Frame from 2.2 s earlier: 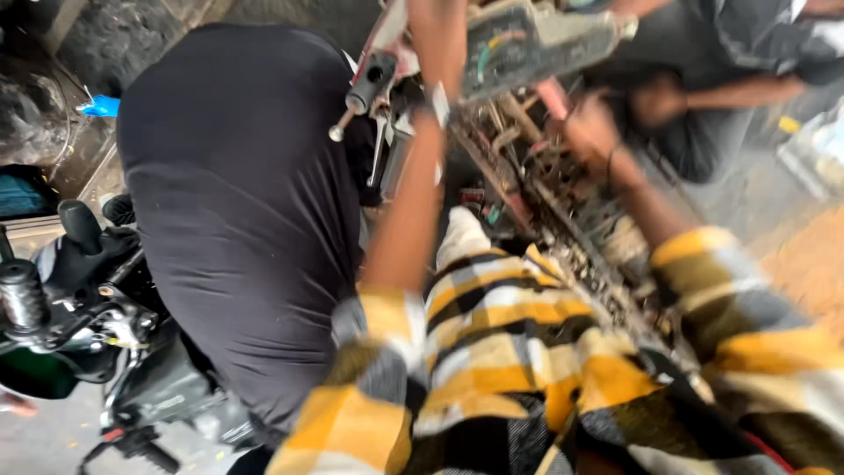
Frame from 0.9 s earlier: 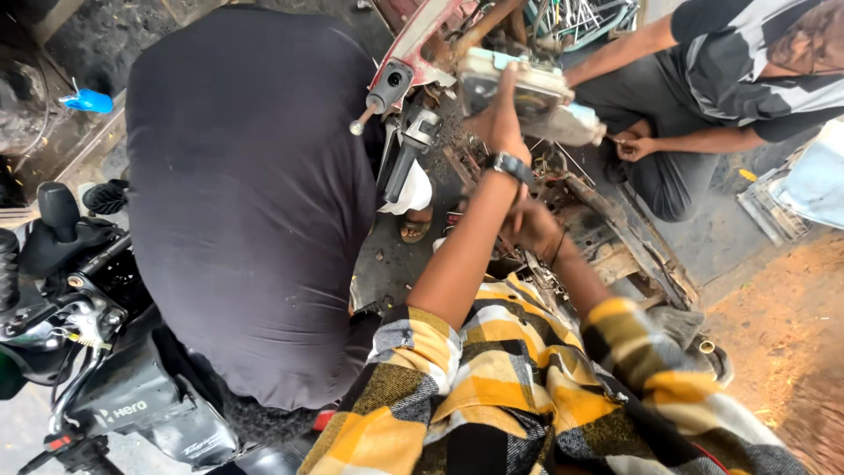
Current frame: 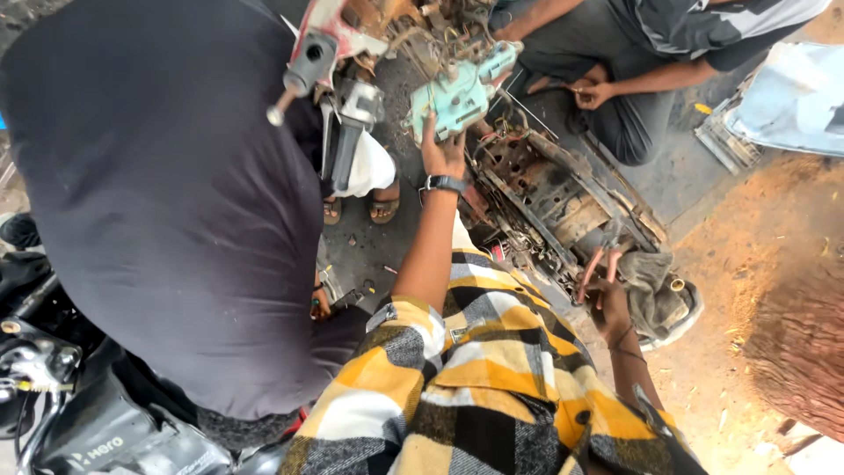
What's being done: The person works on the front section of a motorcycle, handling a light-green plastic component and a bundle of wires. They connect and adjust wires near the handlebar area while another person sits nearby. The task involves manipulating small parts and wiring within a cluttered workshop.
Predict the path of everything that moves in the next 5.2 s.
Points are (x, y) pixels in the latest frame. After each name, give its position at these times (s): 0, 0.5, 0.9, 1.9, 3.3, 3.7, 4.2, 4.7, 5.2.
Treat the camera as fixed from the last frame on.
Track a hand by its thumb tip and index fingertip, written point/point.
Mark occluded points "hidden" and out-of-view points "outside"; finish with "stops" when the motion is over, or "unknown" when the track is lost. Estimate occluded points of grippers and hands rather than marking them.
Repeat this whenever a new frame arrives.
light-green plastic instrument cluster: (459, 92) (482, 138) (465, 145) (438, 94) (507, 154) (494, 139) (505, 141) (521, 145) (546, 129)
red-handled pliers: (603, 261) (559, 222) (532, 232) (575, 270) (571, 209) (580, 230) (588, 238) (558, 162) hidden
motorcycle wire bundle with connectors: (442, 40) (442, 40) (442, 40) (442, 40) (548, 163) (574, 135) (597, 130) (620, 139) (577, 133)
left hand: (430, 125)/(432, 115) (459, 186)/(454, 173) (453, 201)/(446, 186) (493, 209)/(493, 210) (488, 150)/(495, 147) (468, 118)/(477, 119) (474, 119)/(482, 128) (487, 128)/(499, 127) (478, 121)/(497, 123)
right hand: (588, 285)/(588, 273) (562, 267)/(547, 226) (548, 286)/(528, 228) (570, 284)/(564, 262) (572, 254)/(561, 238) (571, 220)/(570, 245) (617, 246)/(613, 248) (565, 200)/(561, 194) (496, 124)/(512, 103)

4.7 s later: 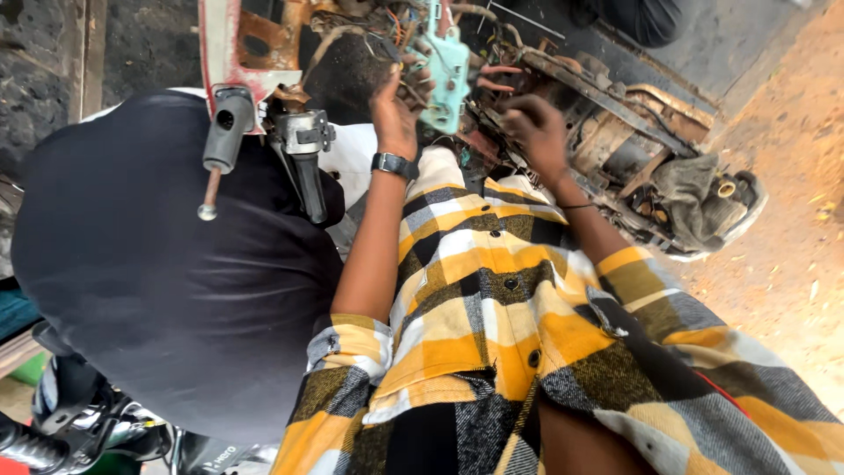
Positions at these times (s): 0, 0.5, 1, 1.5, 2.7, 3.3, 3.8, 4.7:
light-green plastic instrument cluster: (444, 73) (459, 45) (432, 91) (432, 86) (436, 92) (458, 72) (494, 110) (495, 108)
motorcycle wire bundle with connectors: (396, 55) (336, 65) (339, 52) (345, 48) (328, 42) (358, 50) (380, 73) (376, 64)
left hand: (395, 70)/(409, 63) (388, 66)/(407, 60) (392, 51)/(393, 34) (407, 40)/(402, 26) (407, 49)/(404, 36) (410, 46)/(425, 38) (405, 41)/(419, 58) (461, 49)/(459, 27)
right hand: (513, 115)/(507, 110) (394, 64)/(401, 35) (425, 41)/(416, 48) (409, 39)/(416, 58) (410, 35)/(421, 45) (454, 84)/(463, 66) (528, 151)/(532, 155) (425, 34)/(431, 5)

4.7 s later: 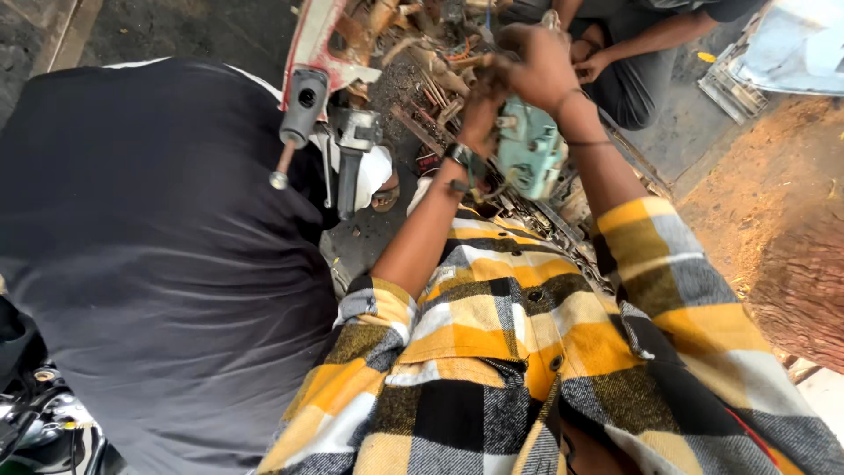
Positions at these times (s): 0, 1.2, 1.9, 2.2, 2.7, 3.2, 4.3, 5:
light-green plastic instrument cluster: (527, 145) (491, 108) (502, 145) (506, 152) (528, 139) (525, 151) (615, 104) (601, 96)
motorcycle wire bundle with connectors: (485, 63) (474, 39) (463, 60) (470, 43) (483, 78) (458, 65) (450, 61) (461, 60)
left hand: (510, 87)/(509, 69) (471, 70)/(478, 51) (450, 73)/(459, 67) (457, 30)/(480, 36) (461, 53)/(481, 51) (450, 55)/(470, 51) (455, 102)/(466, 99) (474, 130)/(478, 125)
right hand: (493, 62)/(504, 39) (482, 38)/(487, 64) (500, 86)/(511, 114) (501, 107)/(515, 130) (517, 126)/(516, 121) (485, 126)/(496, 140) (657, 79)/(639, 95) (655, 44)/(642, 58)

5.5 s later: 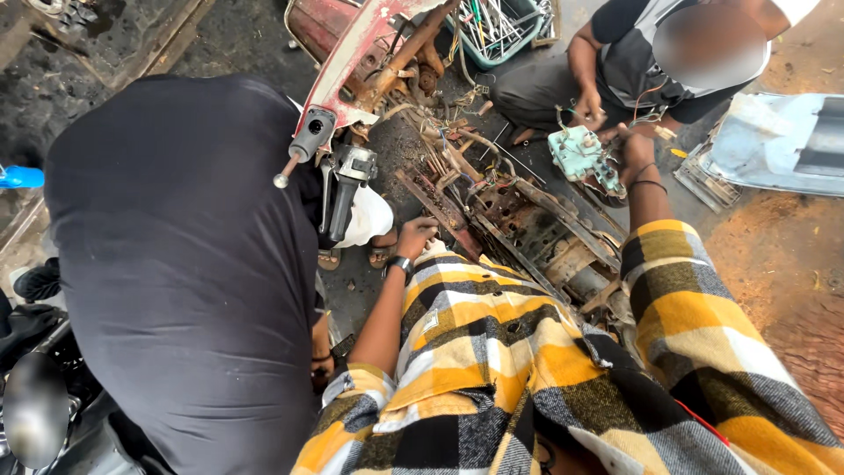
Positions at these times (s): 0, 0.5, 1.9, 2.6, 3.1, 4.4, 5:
motorcycle wire bundle with connectors: (442, 121) (442, 121) (442, 121) (399, 115) (419, 144) (437, 139) (439, 140)
left hand: (437, 225)/(441, 220) (413, 225)/(418, 222) (403, 161)/(408, 155) (379, 115)/(378, 114) (396, 142)/(402, 140) (434, 132)/(437, 131) (428, 141)/(426, 135)
right hand: (617, 121)/(609, 131) (609, 122)/(603, 129) (498, 211)/(492, 209) (542, 283)/(535, 283) (471, 198)/(462, 199) (452, 143)/(447, 133) (449, 135)/(449, 137)

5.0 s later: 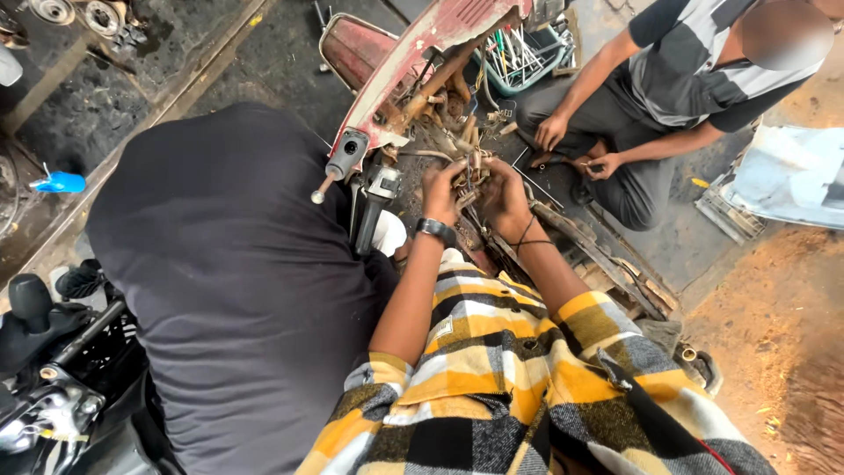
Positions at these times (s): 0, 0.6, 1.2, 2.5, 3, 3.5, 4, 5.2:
left hand: (465, 162)/(463, 157) (462, 157)/(466, 153) (473, 154)/(483, 146) (474, 167)/(467, 151) (469, 164)/(467, 153) (475, 162)/(467, 155) (478, 161)/(466, 156) (485, 160)/(477, 141)
right hand: (486, 158)/(485, 160) (470, 168)/(471, 164) (491, 159)/(482, 169) (486, 155)/(476, 167) (477, 167)/(480, 164) (476, 162)/(478, 160) (478, 154)/(470, 168) (486, 159)/(485, 179)

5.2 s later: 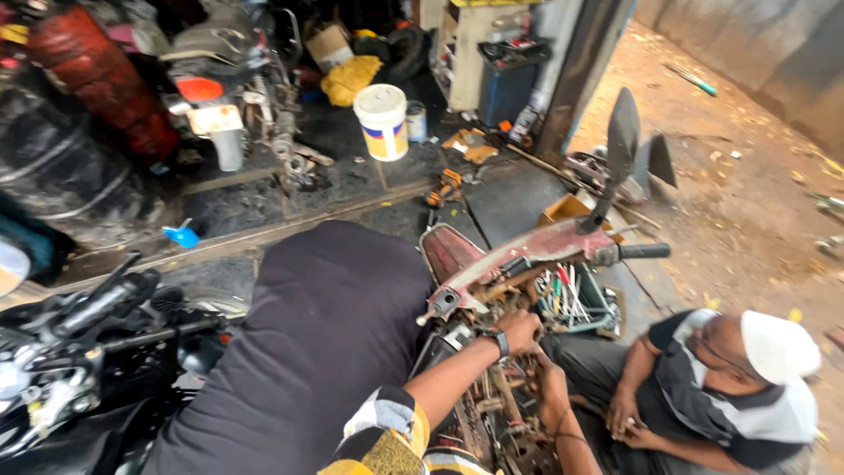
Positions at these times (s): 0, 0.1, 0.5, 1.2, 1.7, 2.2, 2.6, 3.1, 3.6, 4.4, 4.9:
motorcycle wire bundle with connectors: (535, 343) (533, 339) (540, 347) (539, 344) (538, 350) (538, 339) (547, 338) (547, 342) (554, 346) (548, 342) (554, 335)
left hand: (538, 352)/(537, 335) (539, 351)/(534, 337) (548, 345)/(545, 328) (543, 339)/(565, 328) (534, 339)/(535, 335) (531, 343)/(530, 336) (537, 346)/(539, 339) (545, 350)/(542, 344) (552, 342)/(552, 331) (548, 343)/(546, 334) (551, 346)/(546, 340)
right hand: (539, 352)/(533, 368) (540, 351)/(533, 366) (542, 341)/(535, 353) (536, 344)/(529, 355) (538, 344)/(533, 355) (536, 345)/(531, 351) (546, 333)/(533, 343) (552, 347)/(538, 353) (549, 356)/(550, 356) (557, 354)/(554, 342) (567, 346)/(556, 342)

